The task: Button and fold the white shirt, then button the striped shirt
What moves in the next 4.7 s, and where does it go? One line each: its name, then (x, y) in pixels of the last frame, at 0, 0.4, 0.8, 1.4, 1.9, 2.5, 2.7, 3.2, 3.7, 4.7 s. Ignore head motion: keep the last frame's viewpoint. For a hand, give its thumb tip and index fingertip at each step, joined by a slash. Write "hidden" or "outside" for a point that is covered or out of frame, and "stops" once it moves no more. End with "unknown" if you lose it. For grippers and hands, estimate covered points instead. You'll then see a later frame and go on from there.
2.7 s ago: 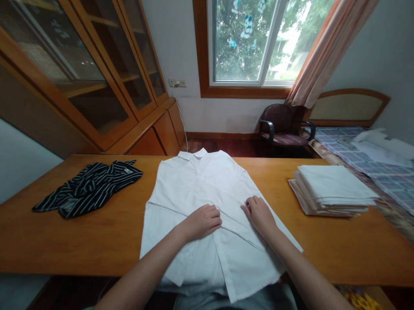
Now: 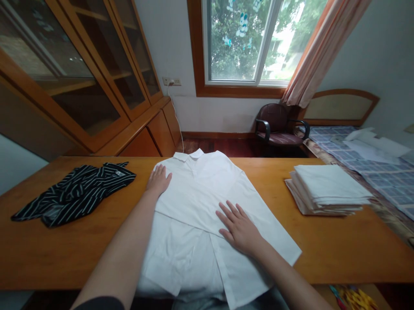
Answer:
left hand: (170, 174)/(164, 167) (169, 175)/(163, 168) (165, 183)/(156, 177) (188, 189)/(190, 181) (187, 197)/(184, 186) (199, 220)/(191, 205) (203, 206)/(201, 194) (198, 197)/(197, 186) (199, 196)/(197, 184) (195, 198)/(194, 187)
right hand: (222, 231)/(216, 213) (229, 226)/(227, 206) (245, 212)/(242, 201) (235, 222)/(236, 205) (235, 200)/(232, 187) (236, 190)/(235, 181) (216, 206)/(215, 193) (239, 188)/(240, 177) (226, 193)/(228, 181) (259, 193)/(262, 183)

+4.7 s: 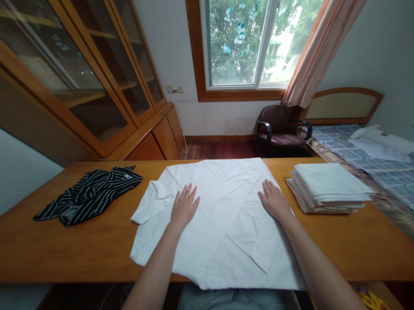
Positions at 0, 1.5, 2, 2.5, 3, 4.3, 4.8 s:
left hand: (198, 199)/(197, 187) (172, 185)/(166, 178) (175, 189)/(171, 180) (195, 188)/(193, 178) unknown
right hand: (260, 193)/(263, 183) (262, 193)/(262, 184) (262, 193)/(263, 184) (247, 189)/(247, 179) (221, 194)/(224, 182) (257, 191)/(258, 182) (258, 187)/(259, 180)

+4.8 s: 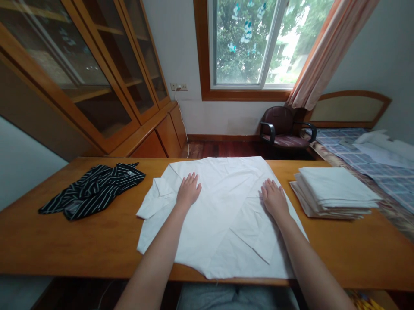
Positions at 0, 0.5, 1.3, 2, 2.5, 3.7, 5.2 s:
white shirt: (223, 211) (222, 211) (223, 212) (222, 212) (225, 213) (238, 215) (238, 214)
left hand: (199, 184)/(198, 175) (198, 184)/(198, 176) (164, 198)/(161, 190) (151, 206)/(140, 196) (159, 194)/(156, 178) (189, 258)/(194, 242) (206, 205)/(208, 194)
right hand: (262, 189)/(262, 182) (232, 201)/(232, 189) (251, 196)/(249, 188) (253, 195)/(249, 189) (253, 196)/(248, 189) (240, 199)/(236, 196) (241, 221)/(235, 220)

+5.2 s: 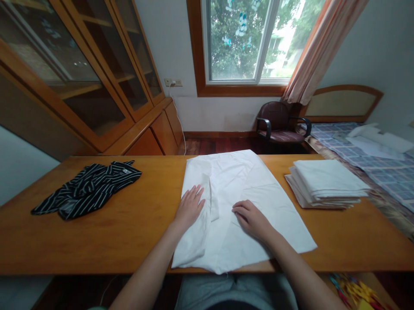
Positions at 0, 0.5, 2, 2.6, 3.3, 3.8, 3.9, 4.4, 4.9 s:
left hand: (203, 200)/(204, 190) (195, 170)/(197, 168) (187, 158)/(187, 159) (199, 169)/(201, 164) (204, 169)/(202, 161) (194, 165)/(192, 157) (193, 165)/(192, 157) (213, 187)/(214, 176) (211, 180)/(212, 170)
right hand: (238, 215)/(231, 213) (224, 228)/(218, 222) (214, 253)/(218, 252) (212, 248)/(210, 242) (207, 261)/(216, 249) (208, 261)/(216, 248) (208, 261)/(216, 248) (207, 254)/(215, 247) (212, 217)/(206, 207)

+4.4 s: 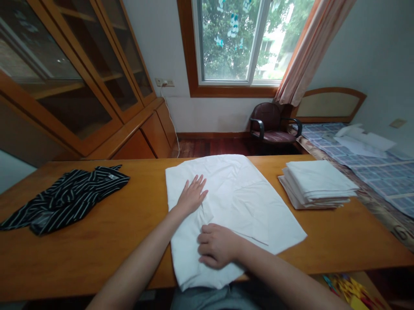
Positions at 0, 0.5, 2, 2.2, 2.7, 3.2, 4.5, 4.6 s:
white shirt: (228, 214) (228, 214) (225, 218) (221, 221) (220, 220) (216, 216) (224, 217) (227, 216)
left hand: (206, 191)/(207, 179) (204, 183)/(205, 173) (194, 200)/(195, 188) (192, 200)/(194, 188) (191, 199)/(194, 187) (185, 197)/(188, 186) (188, 182)/(194, 168) (196, 183)/(203, 169)
right hand: (199, 264)/(208, 256) (205, 224)/(199, 213) (237, 209)/(235, 197) (235, 200)/(236, 191) (236, 194)/(236, 182) (244, 197)/(241, 187) (242, 198)/(238, 190) (242, 198)/(238, 190)

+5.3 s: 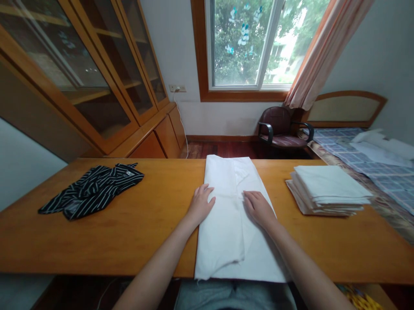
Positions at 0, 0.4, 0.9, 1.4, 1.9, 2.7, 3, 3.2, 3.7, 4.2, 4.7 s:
white shirt: (236, 215) (236, 216) (236, 216) (237, 216) (240, 216) (242, 216) (241, 216) (240, 217) (227, 221) stops
left hand: (214, 197)/(215, 190) (208, 200)/(209, 191) (206, 198)/(206, 189) (204, 196)/(199, 189) (210, 202)/(203, 188) (208, 199)/(203, 189) (208, 197)/(206, 190) (207, 194)/(205, 187) (210, 174)/(214, 171) (215, 166)/(216, 163) (207, 161)/(206, 162)
right hand: (246, 199)/(241, 192) (234, 195)/(238, 184) (225, 198)/(229, 181) (227, 198)/(233, 183) (230, 198)/(236, 182) (234, 196)/(237, 183) (237, 195)/(235, 186) (235, 198)/(232, 186) (227, 206)/(224, 193) (228, 225)/(224, 206) (230, 246)/(221, 237)

